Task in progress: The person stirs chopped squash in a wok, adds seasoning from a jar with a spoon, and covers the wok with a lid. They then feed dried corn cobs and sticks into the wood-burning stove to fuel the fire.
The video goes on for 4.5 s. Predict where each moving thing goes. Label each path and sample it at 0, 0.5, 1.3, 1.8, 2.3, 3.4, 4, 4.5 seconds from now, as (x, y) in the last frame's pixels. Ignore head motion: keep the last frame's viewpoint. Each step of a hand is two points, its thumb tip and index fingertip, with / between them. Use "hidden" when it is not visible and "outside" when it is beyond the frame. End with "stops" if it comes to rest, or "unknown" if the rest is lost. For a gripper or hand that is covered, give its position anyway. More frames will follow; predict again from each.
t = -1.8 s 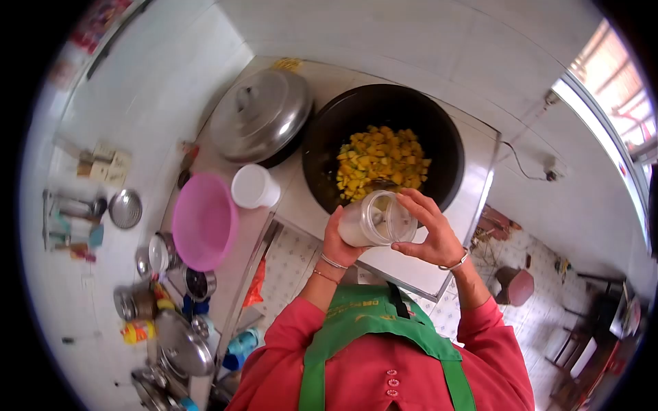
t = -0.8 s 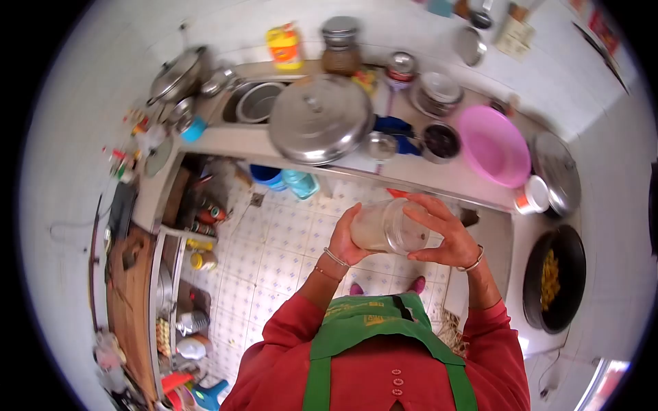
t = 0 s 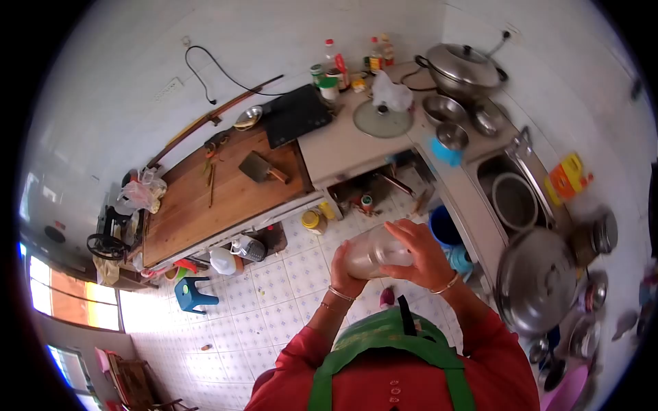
clear plastic seasoning jar: (374, 253) (317, 121) (333, 72) (344, 76) (343, 70) (352, 69) hidden hidden
clear jar lid: (397, 250) (329, 114) (338, 62) (347, 70) (344, 69) (352, 65) hidden hidden
left hand: (347, 242)/(370, 236) (308, 139)/(315, 137) (332, 90)/(342, 93) (341, 92)/(349, 95) (351, 91)/(343, 81) (373, 106)/(377, 109) (481, 313)/(481, 316) outside
right hand: (388, 268)/(393, 225) (327, 121)/(342, 110) (341, 74)/(344, 63) (349, 68)/(363, 70) (346, 81)/(356, 70) (378, 112)/(381, 112) (477, 337)/(481, 332) outside

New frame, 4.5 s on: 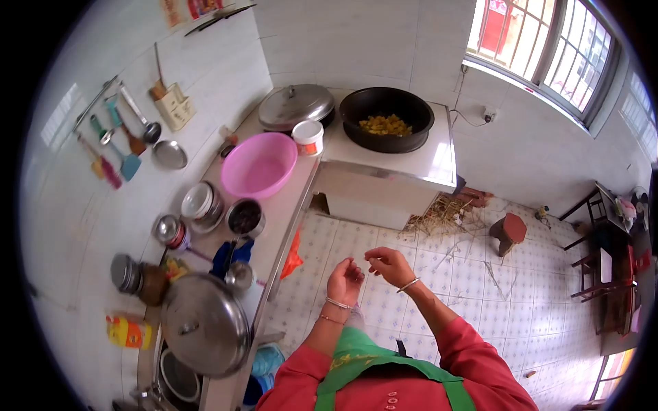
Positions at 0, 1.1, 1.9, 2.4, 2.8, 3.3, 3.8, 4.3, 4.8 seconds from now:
metal wok spatula: hidden (390, 123) (388, 122) (381, 116) (380, 121) (370, 121) (387, 112) (399, 118) (398, 96)
left hand: (346, 260)/(350, 259) (364, 107)/(362, 106) stops
right hand: (371, 260)/(366, 256) (396, 129)/(394, 129) (392, 127)/(390, 129) (388, 121)/(386, 120) (387, 124)/(385, 125) (380, 126)/(377, 126) (395, 114)/(393, 115) (410, 118)/(408, 120) (404, 102)/(403, 100)

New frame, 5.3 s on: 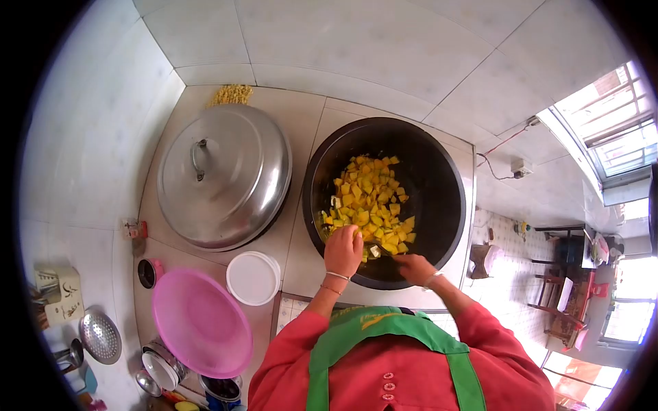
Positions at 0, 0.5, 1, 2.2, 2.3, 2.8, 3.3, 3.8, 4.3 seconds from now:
metal wok spatula: (385, 255) (384, 187) (385, 200) (404, 241) (402, 227) (383, 258) (387, 251) (401, 264) (383, 268)
left hand: (360, 233)/(356, 228) (359, 233)/(355, 228) (358, 235)/(355, 230) (355, 234)/(353, 230) (357, 233)/(354, 229) (338, 232)/(339, 225) (323, 237)/(327, 231) (330, 251)/(335, 246) (312, 264)/(317, 259)
right hand: (402, 268)/(395, 256) (385, 204)/(382, 193) (403, 224)/(399, 217) (417, 254)/(408, 245) (416, 246)/(406, 237) (397, 268)/(387, 261) (394, 262)/(384, 251) (412, 274)/(408, 263) (398, 275)/(398, 265)

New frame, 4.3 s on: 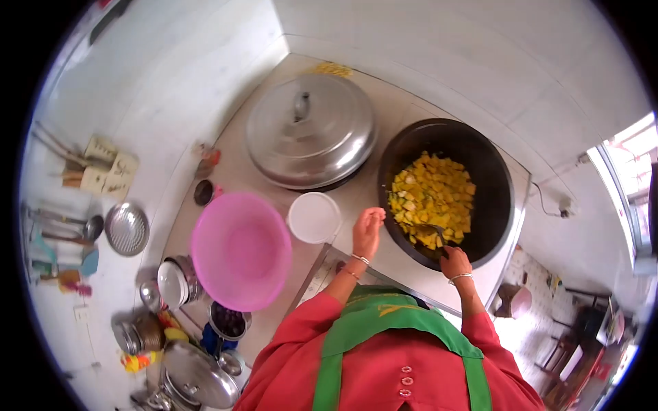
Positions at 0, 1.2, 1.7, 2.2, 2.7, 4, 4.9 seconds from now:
metal wok spatula: (437, 234) hidden hidden (450, 273) stops
tall domed steel wok lid: (311, 129) (311, 129) (311, 107) (405, 140) (446, 187) (438, 190) (440, 186)
left hand: (377, 213)/(382, 211) (289, 121)/(285, 113) (290, 95)/(285, 91) (414, 134)/(411, 122) (464, 181)/(464, 171) (373, 217)/(367, 207) (243, 325)/(235, 321)
right hand: (443, 256)/(445, 248) (304, 107)/(308, 102) (290, 83)/(295, 87) (424, 117)/(423, 122) (475, 169)/(471, 172) (461, 163)/(468, 149) (239, 310)/(233, 304)

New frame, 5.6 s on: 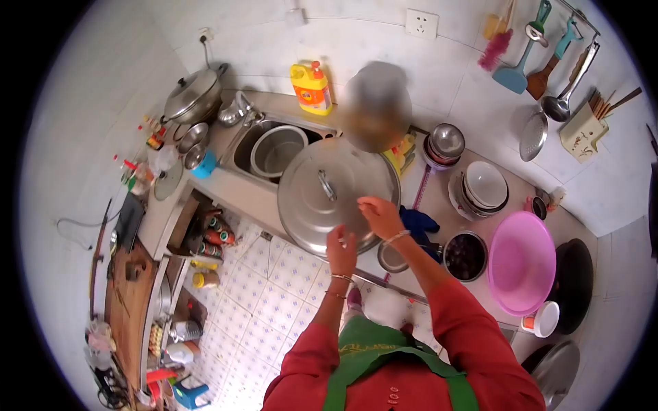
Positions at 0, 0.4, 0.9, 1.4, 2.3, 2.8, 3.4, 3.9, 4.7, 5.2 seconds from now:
shallow steel wok lid: (338, 196) (340, 198) (436, 182) (601, 248) (579, 288) stops
left hand: (352, 235)/(344, 226) (329, 207)/(323, 198) (436, 226)/(431, 198) (605, 274)/(614, 263) (588, 294)/(593, 288) (598, 299)/(596, 302) (536, 402)/outside outside outside outside
right hand: (364, 206)/(360, 200) (317, 191)/(325, 194) (436, 199)/(445, 195) (615, 259)/(615, 261) (594, 284)/(592, 288) (599, 304)/(601, 301) (534, 408)/(536, 403) outside outside outside

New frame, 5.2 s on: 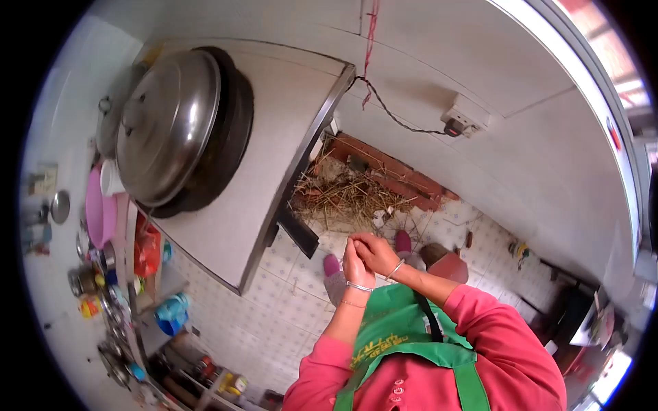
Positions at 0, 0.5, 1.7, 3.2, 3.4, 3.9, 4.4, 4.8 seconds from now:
reddish dried corn cob: hidden hidden hidden hidden hidden (340, 230) (341, 218) (312, 207)
tan dried corn cob: hidden hidden hidden hidden (314, 220) (345, 219) (362, 224) (334, 209)
left hand: (349, 243)/(364, 237) (346, 251)/(354, 243) (377, 243)/(380, 236) (328, 234)/(328, 228) (329, 230)/(329, 228) (350, 231)/(346, 226) (354, 225)/(346, 223) (333, 220)/(326, 212)
right hand: (359, 247)/(355, 240) (351, 251)/(347, 247) (383, 240)/(378, 241) (302, 211)/(293, 203) (322, 222)/(306, 208) (349, 230)/(342, 214) (371, 236)/(358, 213) (341, 220)/(332, 199)

